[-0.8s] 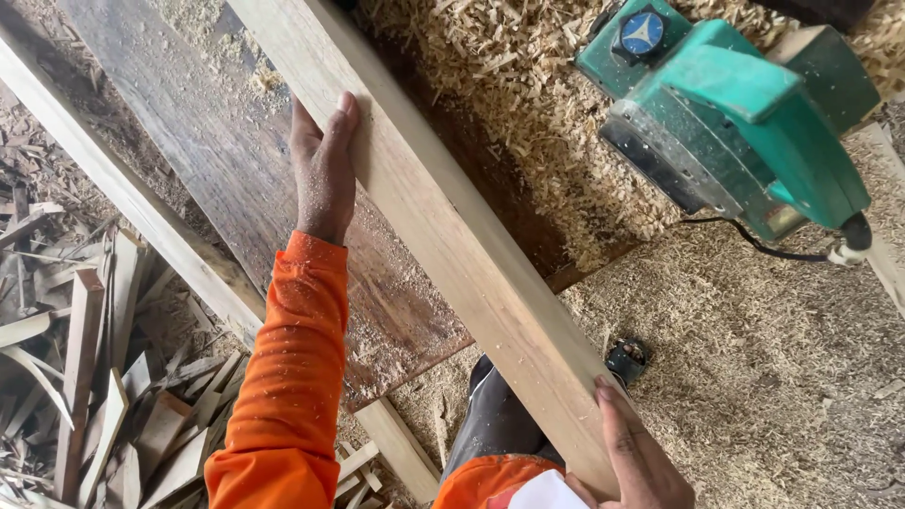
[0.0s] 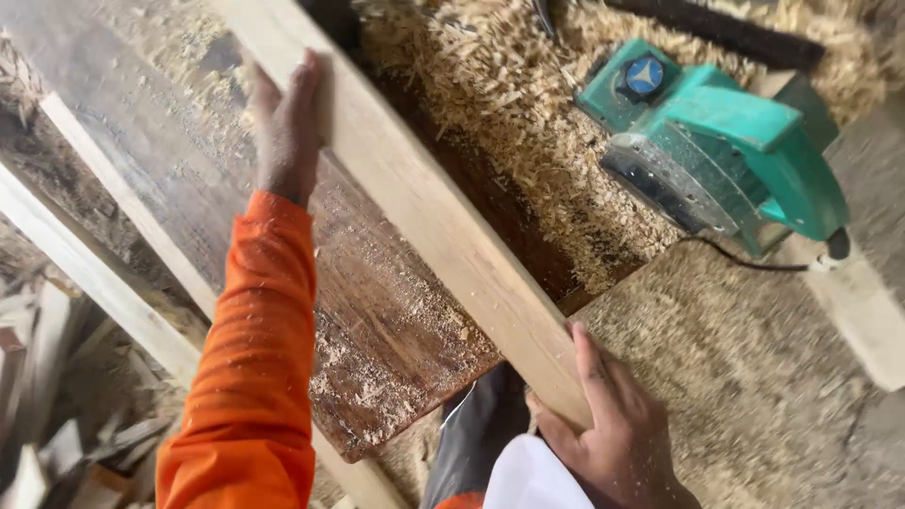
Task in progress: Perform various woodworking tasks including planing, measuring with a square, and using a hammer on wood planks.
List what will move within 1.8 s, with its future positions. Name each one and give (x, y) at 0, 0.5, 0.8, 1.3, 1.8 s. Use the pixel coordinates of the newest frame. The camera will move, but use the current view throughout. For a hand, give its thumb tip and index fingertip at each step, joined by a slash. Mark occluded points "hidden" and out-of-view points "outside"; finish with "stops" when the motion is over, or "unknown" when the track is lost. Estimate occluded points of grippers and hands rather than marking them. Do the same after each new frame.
long pale planed wood plank: (389, 177) (507, 114) (504, 115) (494, 89) (472, 48)
left hand: (308, 57)/(283, 37) (551, 113)/(468, 80) (531, 79)/(449, 55) (517, 32)/(431, 15) outside
right hand: (542, 410)/(582, 323) (593, 303)/(654, 233) (575, 271)/(638, 201) (545, 229)/(603, 151) (521, 161)/(559, 76)

